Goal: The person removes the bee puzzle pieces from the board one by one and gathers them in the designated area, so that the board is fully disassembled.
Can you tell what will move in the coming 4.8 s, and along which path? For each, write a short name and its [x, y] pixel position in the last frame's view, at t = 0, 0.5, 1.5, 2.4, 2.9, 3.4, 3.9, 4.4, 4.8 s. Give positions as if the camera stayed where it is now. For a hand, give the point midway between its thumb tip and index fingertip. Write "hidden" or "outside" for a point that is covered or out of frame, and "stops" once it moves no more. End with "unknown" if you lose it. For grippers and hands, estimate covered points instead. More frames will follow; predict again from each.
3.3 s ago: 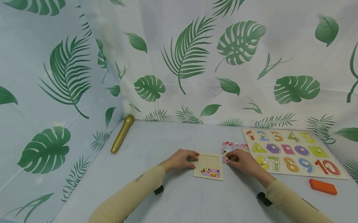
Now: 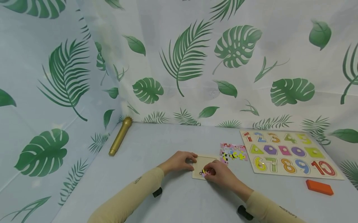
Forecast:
pink bee puzzle piece: [205, 173] [205, 174] [204, 173] [216, 163] [233, 161] stops
right hand: [210, 173] [210, 173] [210, 173] [221, 163] [238, 162] stops

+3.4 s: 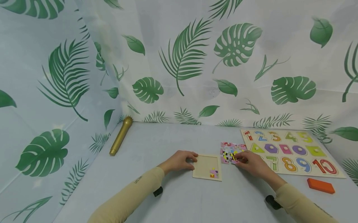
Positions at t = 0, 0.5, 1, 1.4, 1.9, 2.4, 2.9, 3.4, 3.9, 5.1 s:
right hand: [240, 161] [239, 162] [240, 162] [240, 162] [240, 162] [235, 158] [220, 168] [217, 173] stops

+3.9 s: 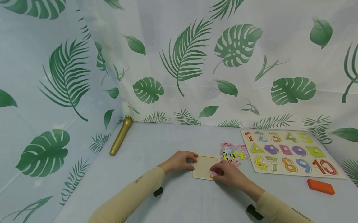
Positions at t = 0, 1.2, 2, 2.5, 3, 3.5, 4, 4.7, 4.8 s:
pink puzzle piece with honey pot: [213, 174] [213, 174] [213, 174] [226, 162] [243, 161] [245, 163] stops
right hand: [217, 174] [217, 173] [216, 174] [231, 162] [246, 161] [249, 163] stops

